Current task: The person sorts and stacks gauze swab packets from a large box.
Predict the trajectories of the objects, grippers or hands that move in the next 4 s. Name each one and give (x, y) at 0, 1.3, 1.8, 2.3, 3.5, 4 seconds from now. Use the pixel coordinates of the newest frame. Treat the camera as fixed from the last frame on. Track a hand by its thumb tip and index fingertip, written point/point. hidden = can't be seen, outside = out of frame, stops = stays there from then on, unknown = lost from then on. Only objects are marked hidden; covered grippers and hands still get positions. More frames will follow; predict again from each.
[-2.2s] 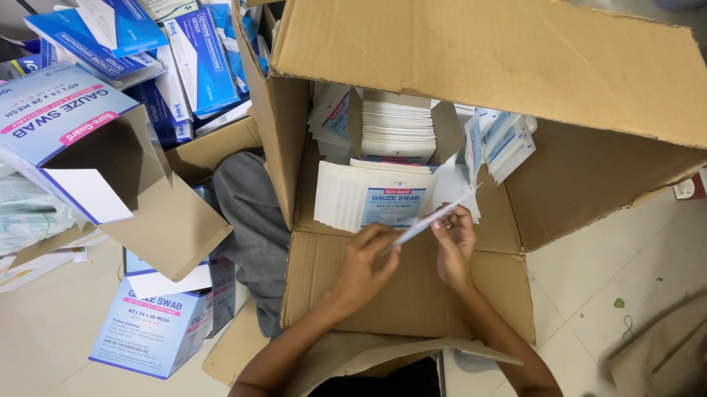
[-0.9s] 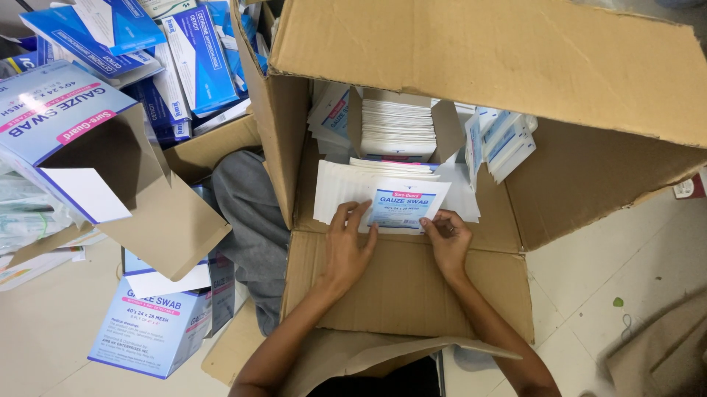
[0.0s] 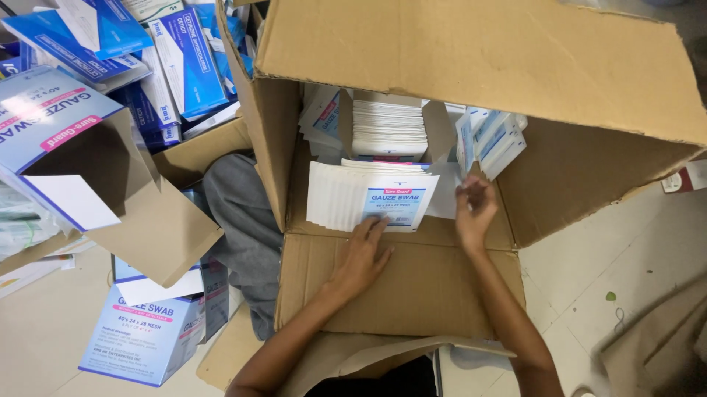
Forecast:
gauze swab packet: hidden (511, 178) (423, 233) (405, 216) (400, 205) (400, 197)
left hand: (390, 250)/(385, 218) (413, 267)/(418, 240) (391, 261)/(395, 259) (360, 224)/(363, 215) (393, 246)/(355, 204) (395, 248)/(358, 203)
right hand: (461, 187)/(466, 178) (530, 206)/(530, 217) (473, 244)/(467, 254) (437, 219)/(438, 214) (427, 204)/(433, 197) (458, 182)/(472, 171)

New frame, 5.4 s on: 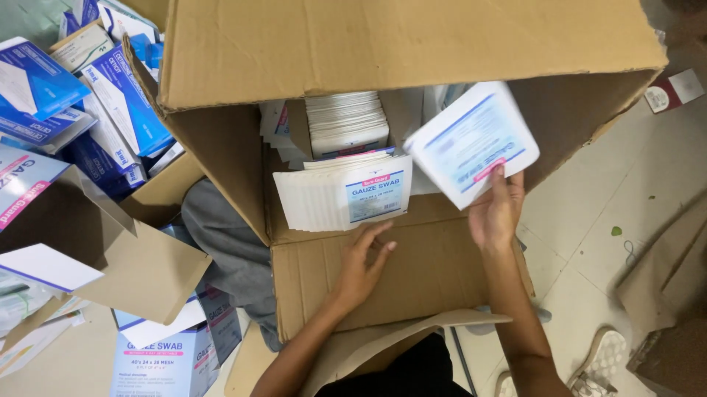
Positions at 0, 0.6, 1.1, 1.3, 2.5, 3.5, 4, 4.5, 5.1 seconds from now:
gauze swab packet: (473, 144) (394, 222) (394, 193) (392, 195) hidden hidden hidden hidden hidden
stack of gauze swab packets: (337, 194) (337, 194) (337, 194) (341, 199) (361, 194) (366, 199) (362, 195) (361, 208) (370, 210)
left hand: (395, 249)/(396, 225) (362, 239)/(360, 233) (330, 225)/(313, 207) (312, 218)/(283, 197) (345, 221)/(301, 194) (345, 218)/(315, 193) (343, 216)/(316, 196) (314, 226)/(330, 221) (296, 233)/(303, 204)
right hand: (502, 167)/(503, 151) (413, 227)/(413, 191) (416, 195)/(420, 183) (410, 197)/(416, 186) (386, 199)/(401, 178) (377, 216)/(392, 190) (377, 212)/(385, 194) (390, 218)/(381, 201) (404, 213)/(394, 202)

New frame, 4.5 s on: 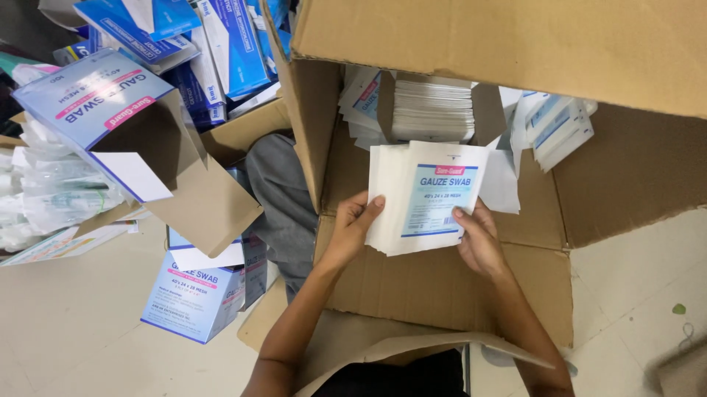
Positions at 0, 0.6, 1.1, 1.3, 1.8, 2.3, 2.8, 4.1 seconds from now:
stack of gauze swab packets: (425, 196) (436, 199) (429, 197) (425, 191) (435, 202) (429, 198) (434, 199) (437, 205)
left hand: (382, 198)/(396, 199) (367, 200)/(381, 174) (384, 200)/(386, 201) (366, 188)/(366, 181) (386, 198)/(396, 193) (370, 193)/(374, 197) (367, 195)/(351, 170) (384, 198)/(391, 185)
right hand: (454, 212)/(448, 193) (471, 210)/(464, 197) (461, 212)/(454, 199) (468, 209)/(463, 196) (463, 212)/(457, 198) (465, 214)/(461, 200) (476, 212)/(470, 200) (472, 216)/(468, 203)

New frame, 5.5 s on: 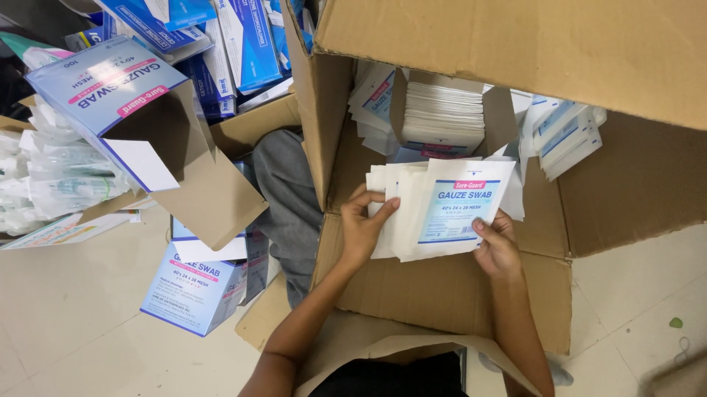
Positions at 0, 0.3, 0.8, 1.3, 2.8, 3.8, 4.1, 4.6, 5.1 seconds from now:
stack of gauze swab packets: (442, 208) (444, 202) (444, 205) (449, 194) (448, 195) (446, 198) stops
left hand: (397, 202)/(398, 202) (386, 191)/(382, 196) (393, 195)/(404, 183) (405, 185)/(404, 185) (400, 184)/(399, 189) (401, 192)/(406, 184) (404, 191)/(400, 193) (393, 197)/(410, 189) (403, 196)/(406, 190)

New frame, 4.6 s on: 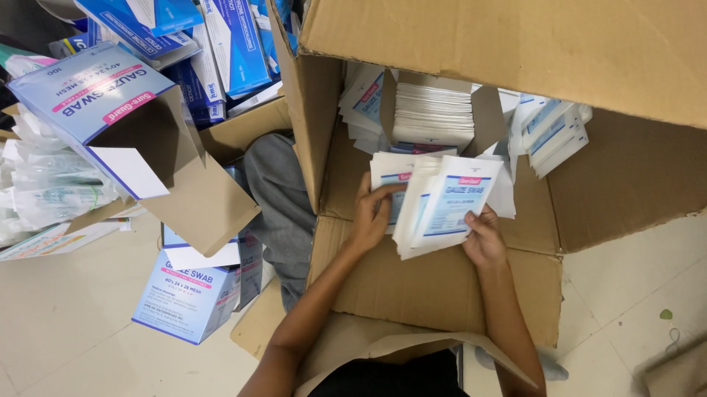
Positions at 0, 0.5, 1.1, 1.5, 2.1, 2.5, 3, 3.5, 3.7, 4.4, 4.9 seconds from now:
stack of gauze swab packets: (435, 202) (435, 201) (447, 191) (439, 200) (437, 201) (442, 194) (445, 197) (438, 200) (438, 201) (455, 187) (446, 196)
left hand: (386, 198)/(403, 191) (396, 197)/(398, 192) (394, 189)/(388, 187) (390, 201)/(402, 190) (397, 199)/(400, 194) (391, 188)/(388, 190) (385, 197)/(401, 192) (397, 203)/(402, 195) (395, 203)/(394, 199) (393, 190)/(382, 181) (379, 198)/(354, 178)
right hand: (469, 213)/(466, 198) (463, 215)/(461, 203) (491, 207)/(492, 193) (467, 212)/(466, 196) (461, 213)/(460, 200) (477, 209)/(477, 194) (484, 210)/(485, 192) (463, 212)/(461, 199) (465, 212)/(462, 200) (496, 207)/(496, 194) (475, 212)/(474, 200)

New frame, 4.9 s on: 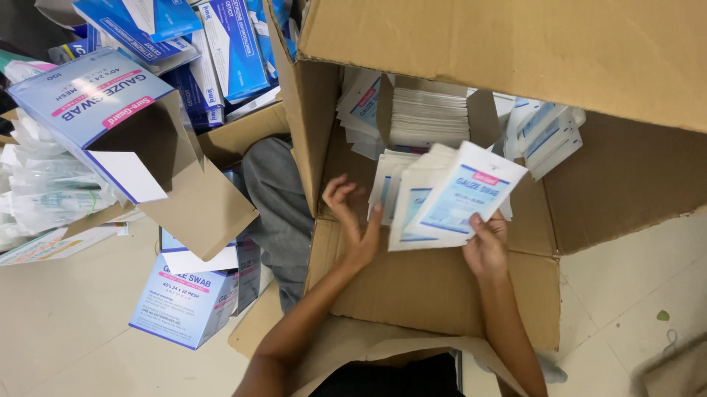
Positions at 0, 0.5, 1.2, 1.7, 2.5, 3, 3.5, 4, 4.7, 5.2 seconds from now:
stack of gauze swab packets: (444, 198) (346, 206) (367, 201) (336, 199) (398, 216) (356, 218) (410, 220) (339, 193) (407, 226) (345, 197)
small stack of gauze swab packets: hidden (424, 210) (441, 180) stops
gauze swab packet: hidden hidden (399, 230) (431, 217) hidden hidden hidden hidden hidden hidden
gauze swab packet: hidden hidden hidden hidden (411, 226) (445, 212) hidden hidden hidden hidden
gauze swab packet: hidden hidden hidden hidden hidden hidden (419, 227) (437, 228) (426, 283) (426, 283)
left hand: (377, 201)/(352, 182) (331, 228)/(337, 226) (379, 236)/(351, 213) (330, 222)/(327, 216) (385, 228)/(378, 215) (331, 240)/(328, 223) (388, 230)/(388, 219) (328, 220)/(330, 211) (391, 239)/(386, 226) (338, 225)/(339, 219)
right hand: (473, 214)/(472, 202) (433, 223)/(439, 212) (430, 232)/(433, 235) (449, 217)/(456, 232) (438, 229)/(442, 227) (444, 221)/(459, 237) (454, 227)/(448, 235) (465, 219)/(465, 221) (449, 237)/(452, 237) (451, 223)/(462, 232)

